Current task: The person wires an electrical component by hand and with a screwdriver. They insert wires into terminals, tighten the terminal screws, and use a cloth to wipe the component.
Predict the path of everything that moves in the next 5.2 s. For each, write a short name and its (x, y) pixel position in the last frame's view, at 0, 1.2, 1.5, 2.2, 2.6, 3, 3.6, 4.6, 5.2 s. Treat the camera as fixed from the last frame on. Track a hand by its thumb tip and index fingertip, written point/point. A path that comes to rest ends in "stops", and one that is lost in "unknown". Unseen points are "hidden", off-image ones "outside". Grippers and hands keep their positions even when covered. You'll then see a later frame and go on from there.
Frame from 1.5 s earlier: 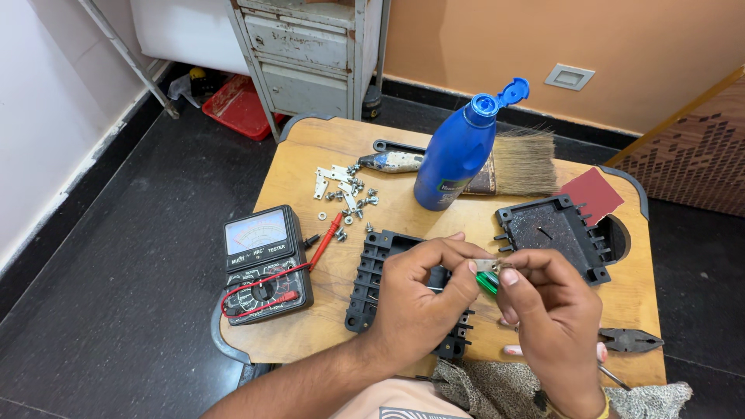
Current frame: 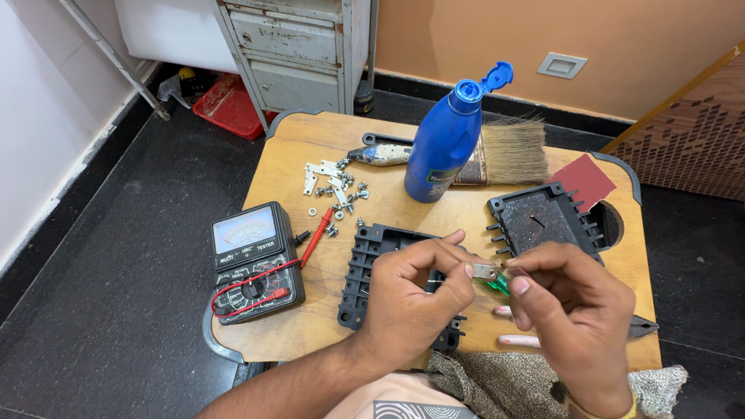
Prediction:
small folded piece of red sandpaper: (505, 268) (503, 272) (504, 275) (517, 253) (494, 269) (498, 249) (491, 259) (494, 253) (521, 246)
left hand: (469, 273)/(466, 284) (479, 283)/(473, 290) (475, 279)/(473, 288) (466, 274)/(464, 288) (466, 269)/(476, 277) (476, 278)/(491, 268) (482, 279)/(492, 268) (479, 279)/(489, 258) (483, 281)/(488, 273)
right hand: (517, 276)/(514, 266) (507, 283)/(509, 273) (508, 287)/(510, 273) (525, 268)/(525, 251) (507, 282)/(514, 268) (501, 257)/(513, 273) (501, 262)/(506, 268) (500, 264)/(513, 250) (533, 262)/(541, 254)

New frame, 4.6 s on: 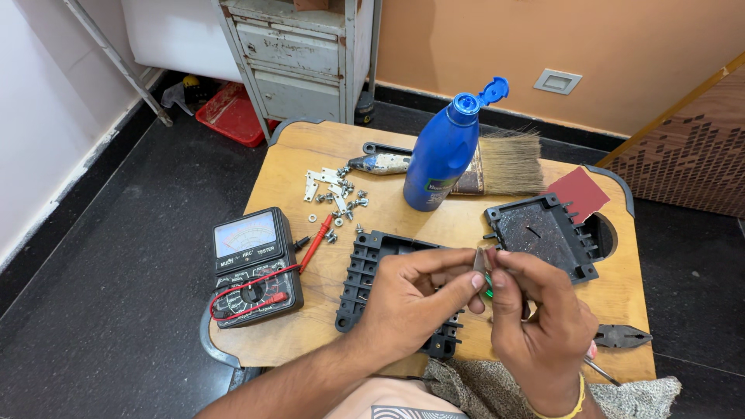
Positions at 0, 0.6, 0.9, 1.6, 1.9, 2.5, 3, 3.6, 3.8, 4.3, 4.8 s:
small flat metal terminal strip: (480, 263) (483, 270) (483, 280) hidden hidden (483, 278) (479, 277) (482, 276) (485, 279) (478, 274) (470, 269)
small folded piece of red sandpaper: (490, 258) (517, 253) (485, 254) (480, 263) (479, 263) (488, 255) (485, 256) (488, 245) (491, 244) (491, 250) (488, 250)
left hand: (475, 283)/(485, 263) (480, 286)/(484, 279) (482, 291)/(485, 287) (473, 283)/(479, 273) (474, 284)/(480, 273) (478, 291)/(484, 280) (476, 289)/(482, 281) (478, 289)/(482, 282) (480, 291)/(483, 286) (465, 279)/(469, 263) (459, 276)/(464, 254)
right hand: (496, 270)/(509, 256) (527, 268)/(535, 261) (495, 264)/(502, 254) (492, 265)/(498, 255) (490, 267)/(497, 258) (493, 269)/(499, 258) (489, 269)/(497, 259) (492, 264)/(498, 253) (501, 255)/(505, 245) (502, 270)/(499, 249) (489, 274)/(491, 262)

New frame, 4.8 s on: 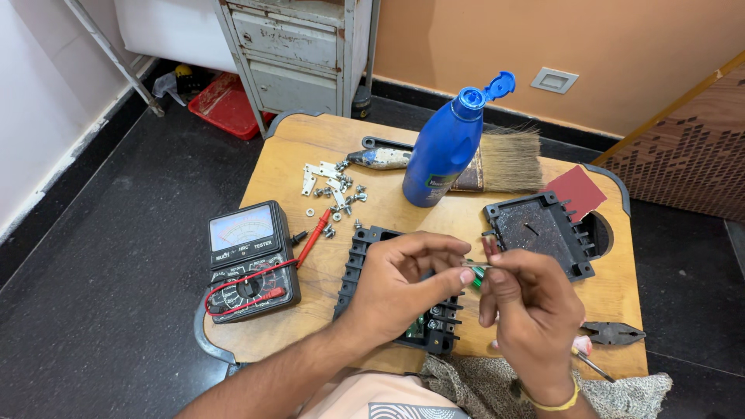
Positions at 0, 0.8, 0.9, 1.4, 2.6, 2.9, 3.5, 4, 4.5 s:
small flat metal terminal strip: (474, 267) (461, 256) (457, 265) hidden (463, 259) (459, 260) (467, 266) (461, 266) (461, 261)
small folded piece of red sandpaper: (491, 248) (478, 258) (465, 260) (465, 247) (481, 232) (472, 242) (456, 256) (472, 241) (476, 253)
left hand: (462, 274)/(467, 252) (447, 260)/(457, 260) (452, 267)/(460, 268) (454, 267)/(461, 265) (452, 263)/(463, 256) (448, 263)/(459, 260) (448, 269)/(457, 266) (451, 267)/(459, 262) (448, 263)/(459, 260)
right hand: (492, 272)/(494, 260) (487, 277)/(500, 255) (472, 276)/(486, 255) (471, 263)/(474, 255) (473, 262)/(481, 251) (467, 268)/(473, 257) (463, 272)/(464, 256) (470, 265)/(476, 254) (469, 271)/(478, 261)

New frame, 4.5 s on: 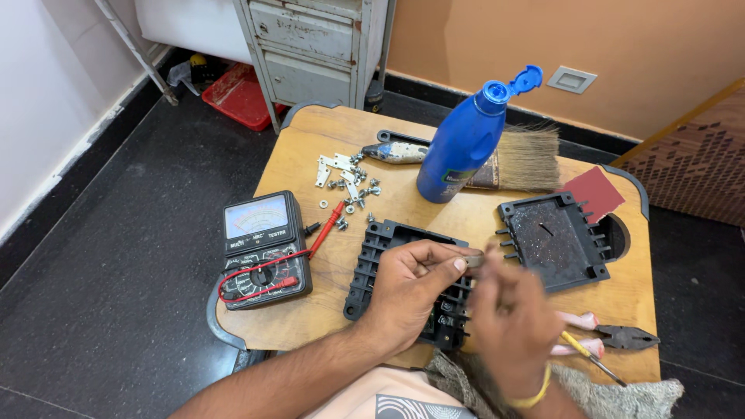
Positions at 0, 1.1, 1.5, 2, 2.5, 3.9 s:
small flat metal terminal strip: (473, 261) (479, 266) (473, 269) (475, 266) (481, 264) (523, 319)
small folded piece of red sandpaper: (489, 253) (500, 243) (481, 261) (494, 243) (515, 224) (487, 249)
grey woven cloth: (565, 391) (565, 391) (565, 391) (565, 391) (565, 391) (576, 358)
left hand: (460, 262)/(470, 259) (464, 268)/(469, 265) (464, 270)/(471, 268) (461, 269)/(468, 269) (462, 269)/(470, 266) (505, 317)/(509, 310)
right hand: (480, 271)/(489, 262) (481, 279)/(486, 267) (484, 276)/(490, 265) (484, 278)/(486, 273) (513, 249)/(512, 238) (570, 329)/(574, 301)

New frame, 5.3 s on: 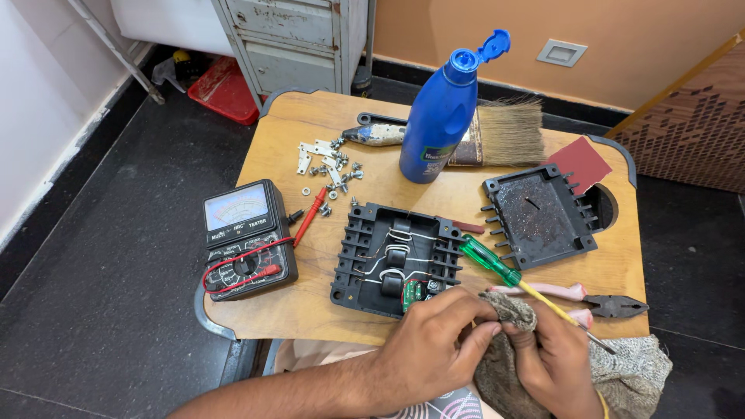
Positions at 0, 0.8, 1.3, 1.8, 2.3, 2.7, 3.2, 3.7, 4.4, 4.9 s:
small flat metal terminal strip: hidden hidden (436, 269) (475, 269) (469, 278) (454, 276) (449, 275) (441, 275) (434, 268) (434, 268)
grey woven cloth: (524, 361) (516, 352) (501, 369) (496, 365) stops
left hand: (495, 332)/(492, 319) (481, 316)/(475, 317) (426, 266)/(426, 266) (443, 274)/(436, 253) (437, 372)/(429, 361) (434, 351)/(451, 340) (413, 281)/(407, 274) (402, 280)/(406, 274) (404, 281)/(406, 269) (404, 278)/(411, 266)
right hand: (509, 320)/(511, 298) (504, 325)/(524, 292) (463, 358)/(467, 339) (494, 277)/(486, 283) (484, 277)/(486, 289) (465, 273)/(468, 289) (461, 271)/(464, 293) (470, 292)/(457, 280) (463, 307)/(458, 277) (464, 300)/(462, 270)

